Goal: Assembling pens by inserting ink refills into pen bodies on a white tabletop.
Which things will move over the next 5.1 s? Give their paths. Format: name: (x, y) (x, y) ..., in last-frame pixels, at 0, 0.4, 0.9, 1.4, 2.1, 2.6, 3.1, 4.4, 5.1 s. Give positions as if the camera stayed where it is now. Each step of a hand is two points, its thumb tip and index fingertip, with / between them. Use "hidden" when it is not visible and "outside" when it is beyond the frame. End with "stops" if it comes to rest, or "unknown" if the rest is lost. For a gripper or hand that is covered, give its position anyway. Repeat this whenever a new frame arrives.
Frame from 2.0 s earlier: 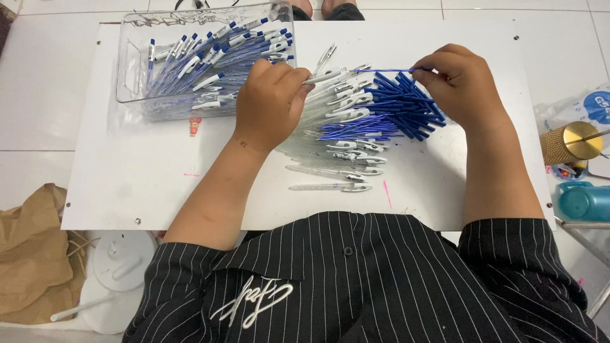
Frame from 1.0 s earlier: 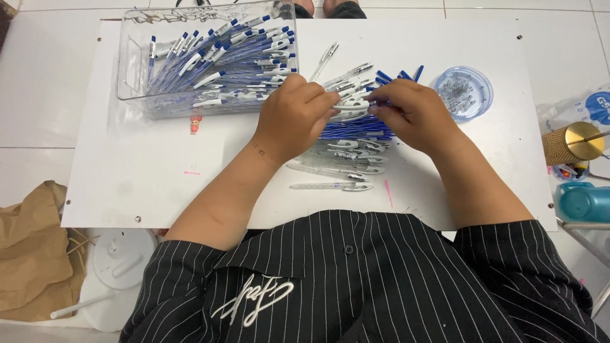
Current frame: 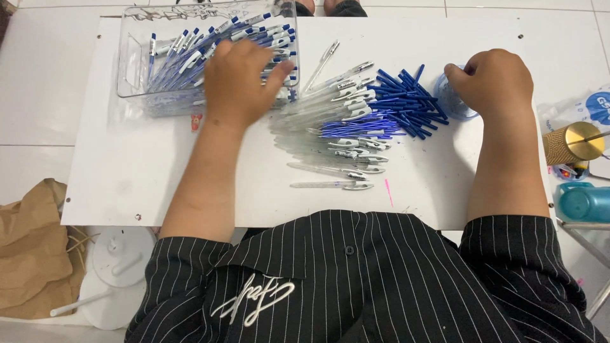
clear pen with white clip: hidden hidden hidden (326, 117) (371, 92) (363, 85) (366, 92) (347, 99) (360, 120)
left hand: (291, 61)/(274, 57) (294, 109)/(254, 102) (311, 92)/(289, 44) (385, 222)/(422, 214) (328, 99)/(354, 82) (310, 98)/(341, 82) (309, 101)/(341, 90) (344, 108)/(321, 103) (345, 123)/(331, 118)
right hand: (452, 68)/(466, 90) (447, 60)/(467, 84) (432, 55)/(452, 29) (347, 148)/(330, 122) (399, 90)/(369, 83) (401, 81)/(400, 79) (409, 76)/(403, 99) (425, 78)/(420, 88) (435, 79)/(428, 87)

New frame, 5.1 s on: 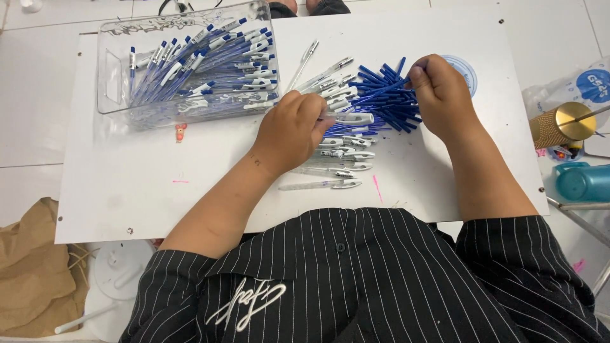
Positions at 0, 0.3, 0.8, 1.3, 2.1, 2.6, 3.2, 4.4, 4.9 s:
clear pen with white clip: (345, 118) (345, 118) (347, 125) (344, 127) (352, 120) (354, 112) (346, 94) hidden hidden
left hand: (331, 122)/(316, 118) (326, 122)/(317, 117) (326, 125)/(319, 121) (324, 122)/(316, 122) (326, 122)/(325, 114) (323, 103)/(341, 110) (313, 92)/(324, 96) (280, 93)/(245, 94) (272, 92)/(230, 88)
right hand: (418, 72)/(411, 80) (409, 78)/(402, 86) (420, 72)/(412, 81) (408, 76)/(401, 84) (410, 72)/(395, 81) (371, 95)/(359, 112) (389, 82)/(380, 102) (415, 69)/(421, 77) (439, 50)/(457, 29)

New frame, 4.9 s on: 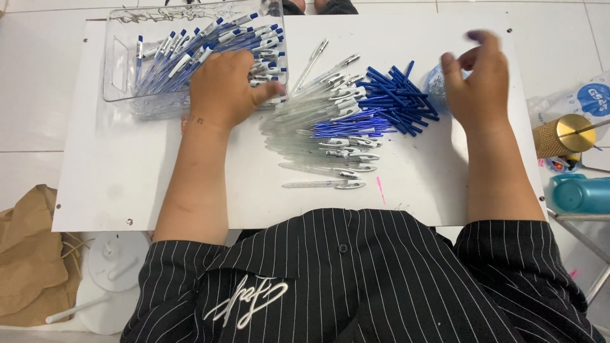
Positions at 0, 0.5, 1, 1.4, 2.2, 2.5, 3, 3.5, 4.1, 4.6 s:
clear pen with white clip: hidden (348, 123) (352, 116) (353, 113) (316, 78) (328, 85) (352, 119) (322, 84) (324, 86) (348, 104)
left hand: (281, 90)/(239, 84) (354, 138)/(331, 118) (350, 124)/(339, 108) (343, 118)/(335, 110) (306, 85)/(297, 80) (306, 88)/(310, 83) (334, 97)/(340, 111) (294, 72)/(309, 73) (298, 76)/(311, 76) (324, 92)/(336, 94)
right hand: (448, 56)/(467, 36) (368, 119)/(362, 111) (374, 116)/(372, 113) (384, 109)/(379, 115) (426, 77)/(427, 82) (407, 94)/(405, 87) (368, 109)/(354, 110) (420, 81)/(411, 89) (401, 99)/(400, 95) (386, 98)/(369, 97)

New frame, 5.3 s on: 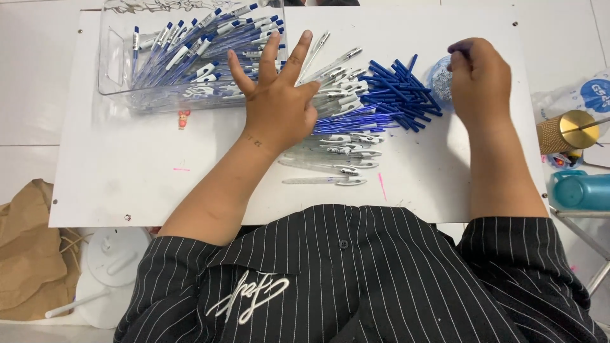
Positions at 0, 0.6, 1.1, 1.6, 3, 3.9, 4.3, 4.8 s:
clear pen with white clip: hidden hidden hidden (349, 110) (351, 106) (329, 79) (324, 68) (326, 69)
blue plastic pen tube: hidden hidden hidden hidden hidden (414, 71) (446, 58) hidden
thin blue ink refill: hidden hidden hidden hidden hidden (376, 75) (387, 55) (387, 52)
left hand: (310, 104)/(318, 101) (280, 63)/(244, 92) (280, 60)/(248, 66) (345, 115)/(339, 101) (333, 108)/(344, 103) (310, 88)/(317, 81) (302, 77)/(305, 72) (303, 80)/(309, 73)
right hand: (461, 56)/(450, 52) (442, 66)/(450, 73) (451, 54)/(457, 61) (368, 122)/(362, 119) (402, 97)/(393, 114) (439, 62)/(432, 87) (473, 47)/(461, 70) (420, 88)/(421, 93)

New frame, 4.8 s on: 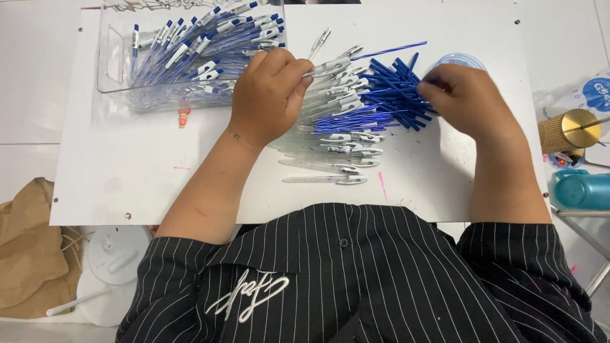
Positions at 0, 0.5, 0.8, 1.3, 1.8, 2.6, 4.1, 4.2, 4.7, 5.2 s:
clear pen with white clip: (327, 68) (336, 81) (336, 73) (340, 82) (353, 96) (358, 103) hidden hidden hidden hidden
clear pen with white clip: hidden hidden hidden hidden hidden hidden hidden hidden (242, 86) (284, 103)
thin blue ink refill: (389, 50) (390, 76) (407, 62) (357, 112) hidden hidden hidden hidden hidden hidden
left hand: (304, 78)/(310, 72) (315, 86)/(321, 80) (309, 81)/(315, 73) (317, 84)/(324, 80) (321, 87)/(339, 89) (324, 84)/(347, 95) (276, 64)/(237, 94) (276, 63)/(233, 93) (355, 117)/(347, 56) (365, 127)/(384, 101)
right hand: (422, 87)/(423, 91) (425, 78)/(418, 79) (449, 63)/(446, 64) (379, 106)/(378, 93) (381, 101)/(379, 103) (369, 114)/(361, 101) (450, 65)/(455, 67) (449, 65)/(453, 68) (398, 87)/(416, 59) (364, 127)/(362, 125)

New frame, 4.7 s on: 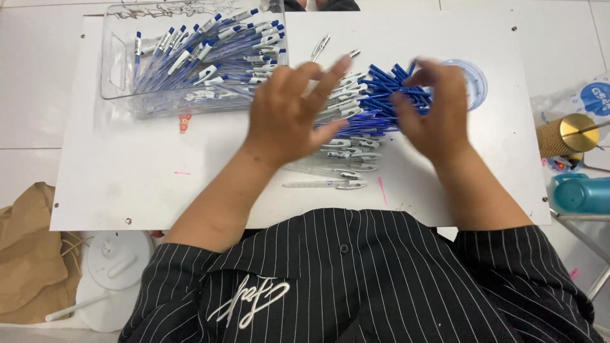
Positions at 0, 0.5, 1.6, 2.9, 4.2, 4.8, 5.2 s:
clear pen with white clip: (242, 91) (284, 108) (356, 103) (345, 102) (362, 122) (355, 98) (344, 101)
left hand: (354, 122)/(345, 62) (364, 132)/(383, 106) (342, 112)/(340, 105) (338, 113)/(337, 107) (347, 105)/(356, 114) (327, 99)/(340, 92) (330, 110)/(323, 102)
right hand: (397, 92)/(414, 65) (363, 132)/(361, 130) (410, 96)/(403, 117) (436, 88)/(434, 100) (379, 105)/(366, 123) (399, 86)/(386, 115) (447, 55)/(458, 84)

